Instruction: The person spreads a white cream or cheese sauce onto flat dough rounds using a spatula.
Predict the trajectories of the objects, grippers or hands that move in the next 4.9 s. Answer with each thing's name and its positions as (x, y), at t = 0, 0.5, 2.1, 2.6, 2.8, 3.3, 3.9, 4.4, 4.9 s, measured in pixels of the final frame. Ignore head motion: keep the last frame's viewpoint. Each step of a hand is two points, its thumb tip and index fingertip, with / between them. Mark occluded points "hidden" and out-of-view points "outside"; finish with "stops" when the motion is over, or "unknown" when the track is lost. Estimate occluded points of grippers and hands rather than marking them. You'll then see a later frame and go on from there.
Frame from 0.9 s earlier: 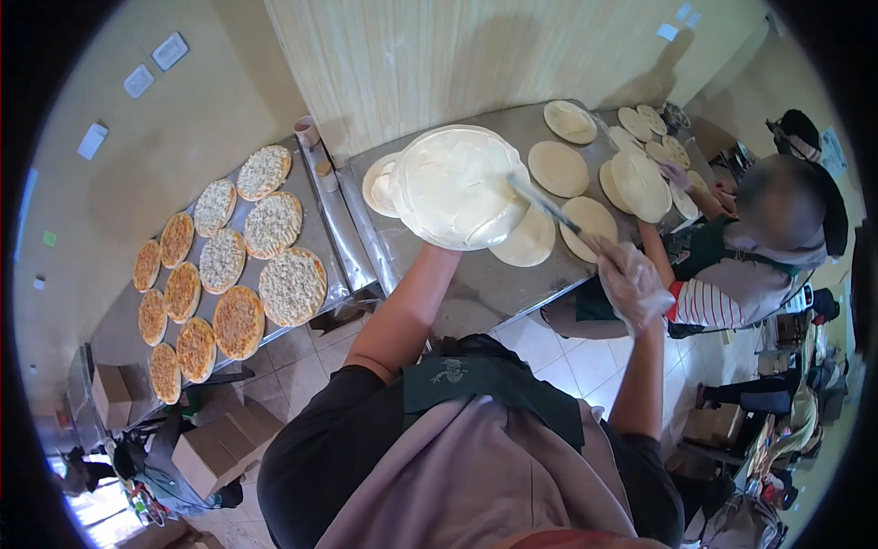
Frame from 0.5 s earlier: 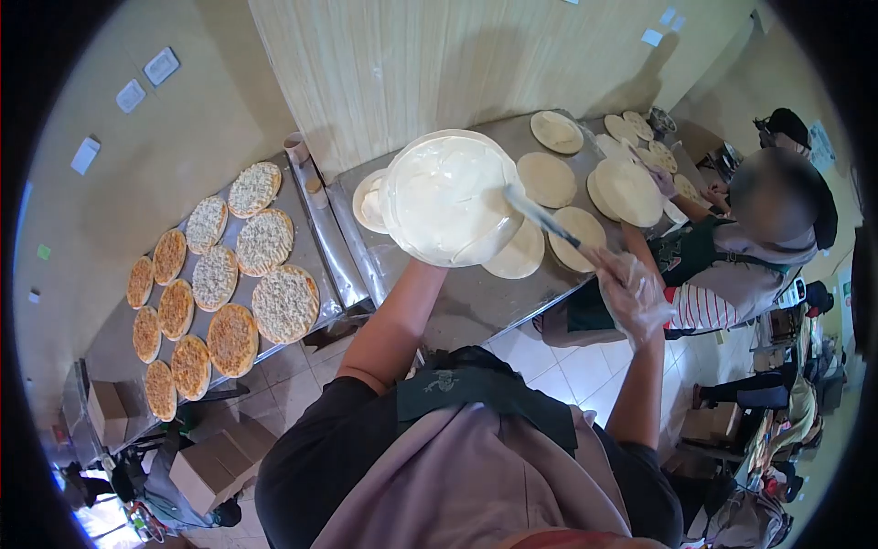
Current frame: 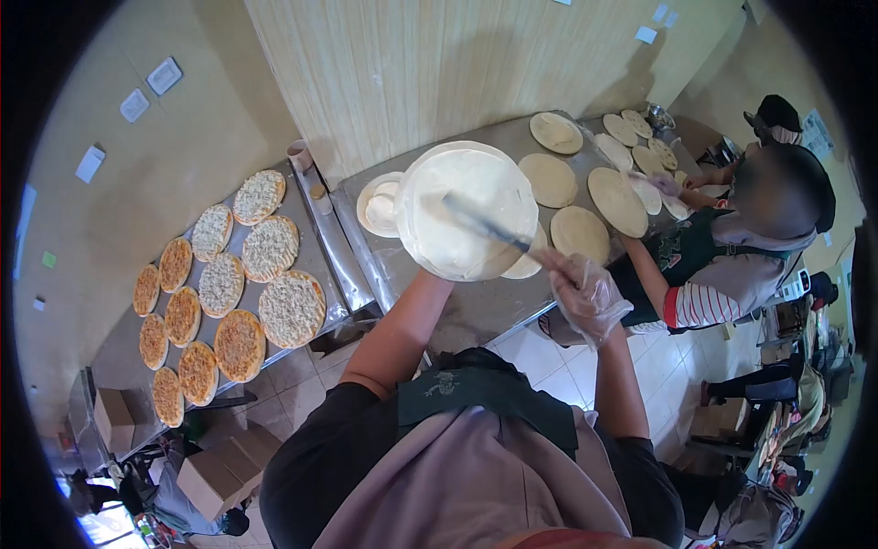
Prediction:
dough round spread with white cream: hidden (488, 236) hidden hidden hidden (434, 227) (436, 213) (443, 208) (441, 222)
metal spatula with wooden handle: (510, 239) (497, 242) (532, 251) (514, 241) (506, 230) (489, 254) (521, 192) (515, 212) (545, 231)
right hand: (559, 273)/(546, 254) (564, 262)/(544, 250) (572, 263)/(554, 250) (565, 260)/(546, 248) (561, 245)/(545, 230) (556, 257)/(541, 247) (575, 217)/(562, 197) (570, 239)/(556, 217) (593, 237)/(579, 221)

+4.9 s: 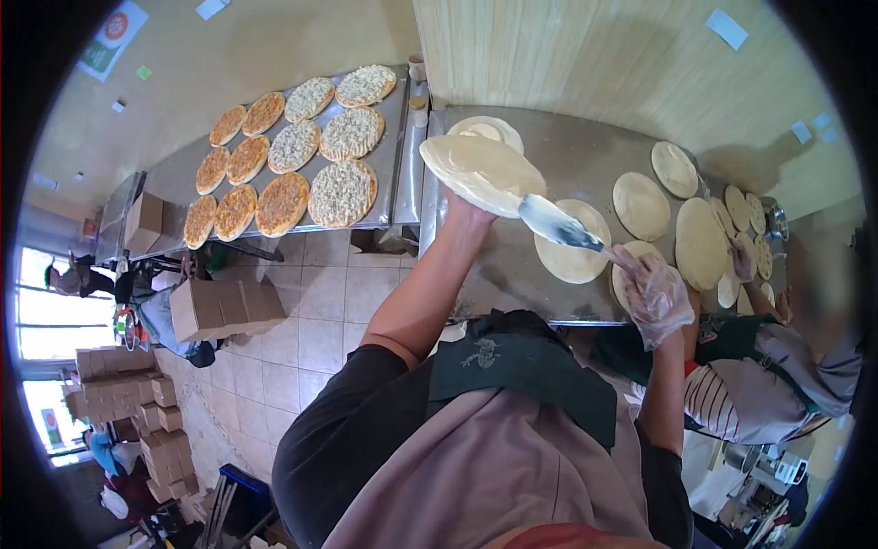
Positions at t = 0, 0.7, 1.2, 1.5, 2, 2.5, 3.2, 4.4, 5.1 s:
dough round spread with white cream: (483, 174) (497, 189) (531, 231) (501, 221) hidden hidden hidden hidden (565, 234)
metal spatula with wooden handle: (579, 236) (587, 238) (553, 168) (556, 176) (585, 255) (620, 198) (627, 222) (588, 270) (578, 283)
left hand: (448, 147)/(478, 135) (466, 157)/(495, 146) (515, 200)/(547, 197) (475, 200)/(503, 188) unknown
right hand: (626, 272)/(618, 246) (649, 276)/(639, 249) (621, 182)/(604, 159) (611, 201)/(598, 179) (633, 298)/(627, 273) (650, 250)/(646, 229) (642, 273)/(643, 257) (637, 301)/(626, 282) (625, 310)/(619, 290)

